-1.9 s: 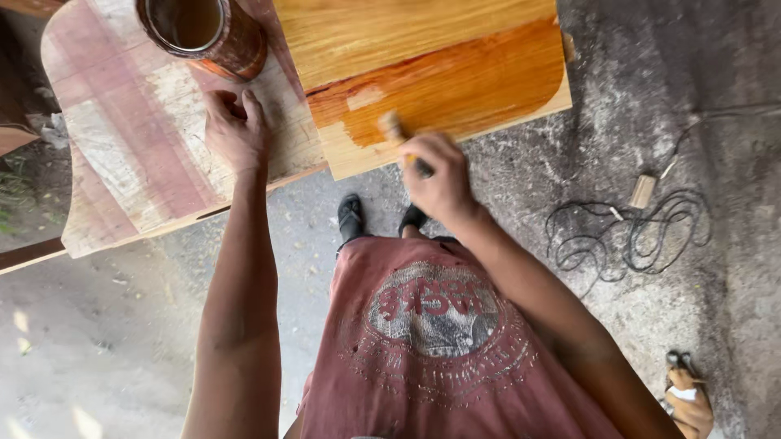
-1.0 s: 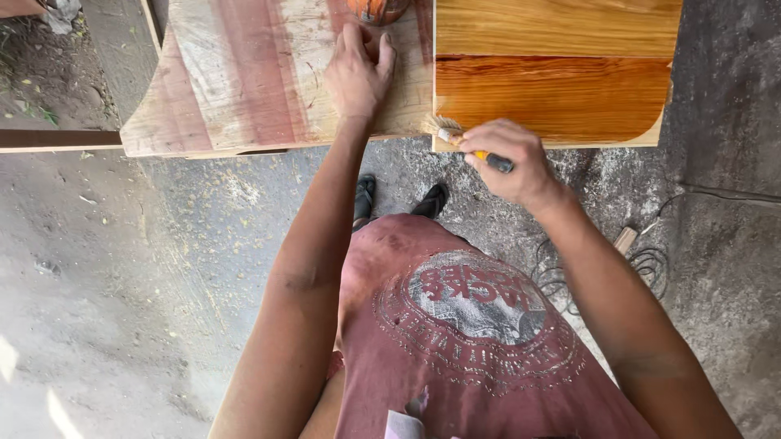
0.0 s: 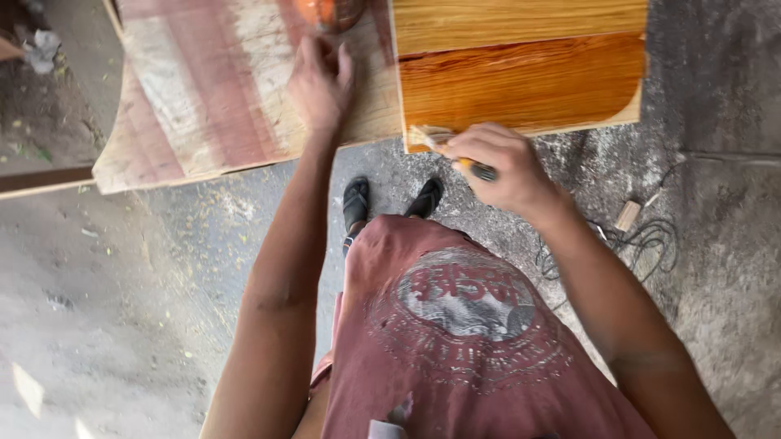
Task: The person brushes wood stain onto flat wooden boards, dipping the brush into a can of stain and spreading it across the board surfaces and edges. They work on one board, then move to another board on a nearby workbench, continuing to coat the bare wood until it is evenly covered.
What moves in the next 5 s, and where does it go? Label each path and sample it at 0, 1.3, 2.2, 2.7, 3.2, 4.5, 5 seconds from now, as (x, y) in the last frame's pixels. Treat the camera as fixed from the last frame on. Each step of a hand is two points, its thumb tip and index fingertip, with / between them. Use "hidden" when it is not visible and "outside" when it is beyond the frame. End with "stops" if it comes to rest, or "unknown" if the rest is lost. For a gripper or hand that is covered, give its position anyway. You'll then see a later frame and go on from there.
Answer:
small orange stain can: (327, 12) (327, 12) (327, 12) (327, 12) outside outside outside
orange brush with black handle tip: (451, 152) (668, 47) (487, 120) outside (571, 25) outside outside
left hand: (345, 35)/(327, 42) (336, 40)/(317, 48) (337, 82)/(333, 81) (333, 115)/(311, 102) outside outside outside
right hand: (476, 159)/(470, 152) (659, 35)/(666, 28) (511, 121)/(514, 116) outside (573, 35)/(587, 16) outside outside

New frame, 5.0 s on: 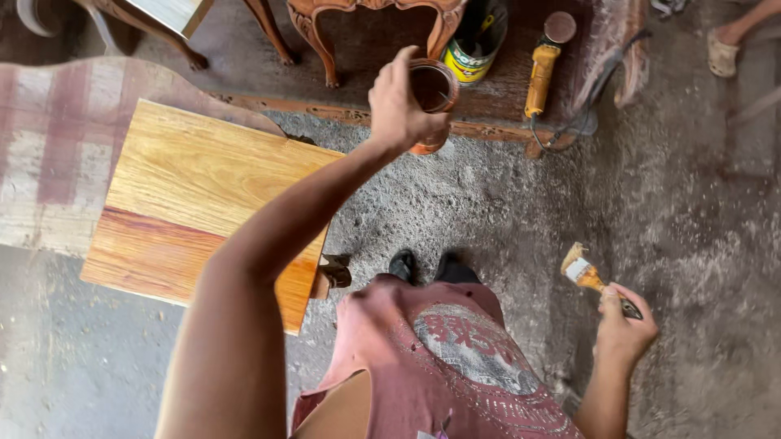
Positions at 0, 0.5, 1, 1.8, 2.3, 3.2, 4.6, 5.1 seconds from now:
small orange stain can: (430, 102) (415, 81) (403, 74) (390, 72) stops
orange brush with black handle tip: (596, 282) (500, 157) (410, 53) (399, 55) stops
large green and yellow can: (473, 43) (473, 43) (473, 43) (473, 43) (473, 43) (473, 43) (477, 59) (491, 84)
two-tone stained wooden board: (205, 210) (205, 210) (205, 210) (205, 210) (219, 224) hidden hidden hidden
left hand: (442, 117)/(410, 45) (431, 92)/(397, 48) (410, 64)/(368, 40) (352, 305)/(349, 304) (290, 317)/(288, 315) (471, 100)/(457, 94) (457, 79)/(456, 80) (457, 104)/(463, 97)
right hand: (607, 289)/(612, 286) (509, 163)/(509, 154) (427, 75)/(415, 63) (414, 133)/(403, 114) (358, 172)/(347, 151) (553, 107)/(559, 111) (589, 174)/(591, 184) (572, 180)/(577, 187)

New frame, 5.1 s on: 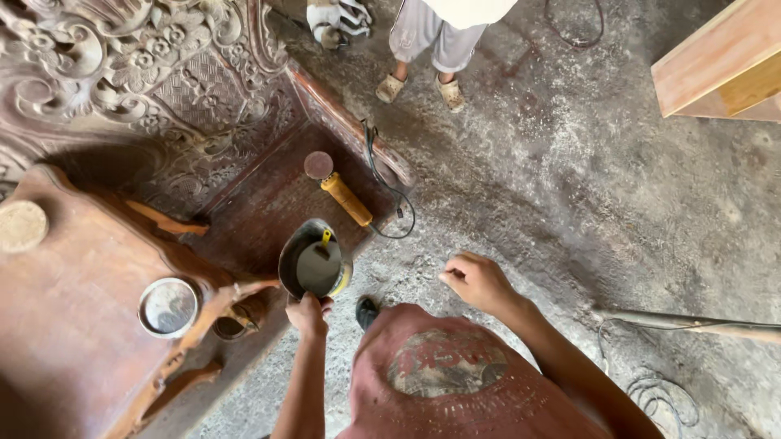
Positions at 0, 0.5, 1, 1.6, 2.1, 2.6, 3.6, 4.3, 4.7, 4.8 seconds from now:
large green and yellow can: (315, 261) (401, 319) (499, 418) outside outside outside outside outside outside outside
yellow brush with white bristles: (325, 243) (325, 243) (514, 404) outside outside outside outside outside outside outside
left hand: (310, 295)/(308, 281) (376, 344)/(364, 321) (467, 432)/(444, 403) outside outside outside outside outside outside outside
right hand: (442, 278)/(450, 275) (517, 329)/(519, 326) (528, 415)/(530, 406) outside outside outside outside outside outside outside

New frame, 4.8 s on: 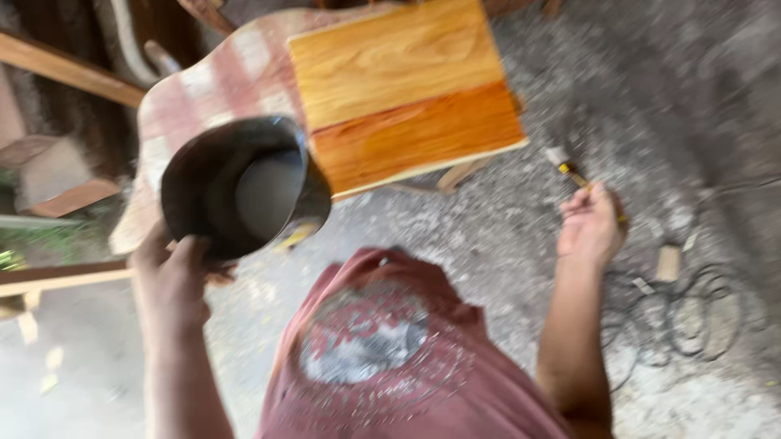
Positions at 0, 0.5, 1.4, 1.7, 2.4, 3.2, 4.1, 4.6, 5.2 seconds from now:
large green and yellow can: (245, 189) (226, 154) (215, 150) (220, 152) (247, 154) (247, 163) (250, 169) (241, 176) (227, 224)
yellow brush with white bristles: (574, 174) (484, 190) (466, 190) (457, 189) (518, 174) (539, 172) (503, 175) (536, 175) (480, 188)
left hand: (198, 235)/(208, 221) (174, 191)/(184, 184) (160, 182)/(171, 173) (164, 184)/(177, 173) (190, 182)/(201, 174) (194, 191)/(203, 180) (200, 194)/(207, 187) (190, 206)/(200, 195) (186, 264)/(190, 253)
right hand: (600, 187)/(597, 188) (497, 199)/(496, 192) (465, 197)/(464, 193) (464, 195)/(465, 190) (510, 182)/(514, 174) (535, 182)/(536, 176) (499, 184)/(499, 177) (533, 183)/(534, 176) (479, 197)/(482, 188)

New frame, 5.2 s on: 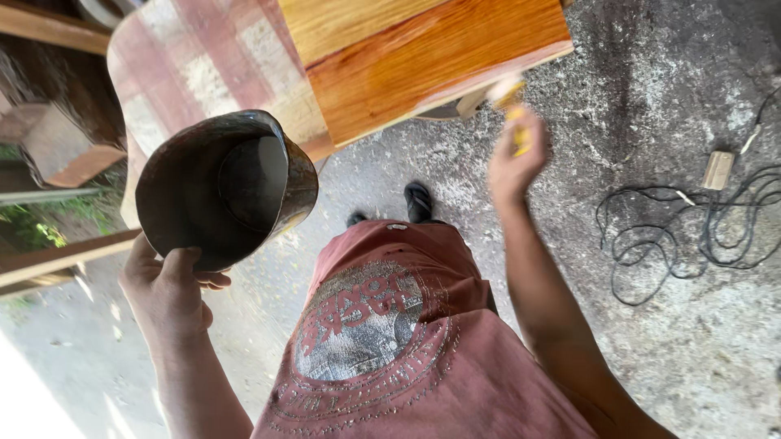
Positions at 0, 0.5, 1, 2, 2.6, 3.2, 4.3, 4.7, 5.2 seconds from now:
large green and yellow can: (225, 190) (223, 240) (233, 250) (254, 255) (264, 248) stops
yellow brush with white bristles: (512, 107) (594, 54) (493, 113) (407, 121) (381, 129) (380, 134) (417, 119) (374, 148) (388, 146)
left hand: (190, 241)/(192, 227) (195, 288)/(199, 274) (220, 304)/(222, 291) (246, 311)/(246, 292) (254, 303)/(244, 279) (251, 300)/(241, 272) (247, 297)/(239, 267) (249, 297)/(239, 268) (252, 299)/(248, 276)
right hand: (512, 119)/(516, 108) (613, 58)/(618, 47) (504, 125)/(500, 118) (408, 124)/(405, 122) (385, 139)/(382, 137) (404, 129)/(397, 126) (430, 132)/(422, 127) (389, 156)/(383, 150) (410, 146)/(405, 144)

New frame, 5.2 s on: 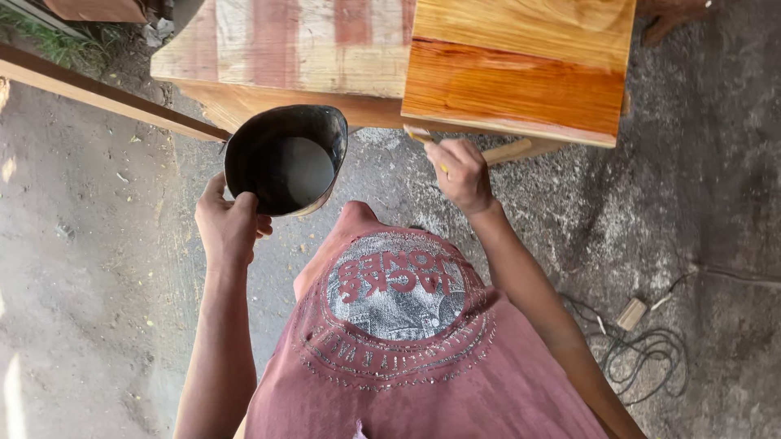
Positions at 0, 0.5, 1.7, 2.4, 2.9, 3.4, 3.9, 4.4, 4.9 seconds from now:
large green and yellow can: (286, 160) (298, 147) outside outside outside outside outside stops
yellow brush with white bristles: (426, 143) (523, 154) outside outside outside (569, 37) (695, 170) (698, 239) (641, 58)
left hand: (245, 199)/(250, 179) (251, 183)/(257, 163) outside outside outside outside (368, 105)/(395, 47) (370, 86)/(389, 43) (408, 33)/(394, 56)
right hand: (443, 152)/(440, 148) (530, 164)/(535, 155) outside outside outside (571, 53)/(580, 39) (696, 188)/(710, 183) (708, 257)/(712, 251) (674, 56)/(664, 50)

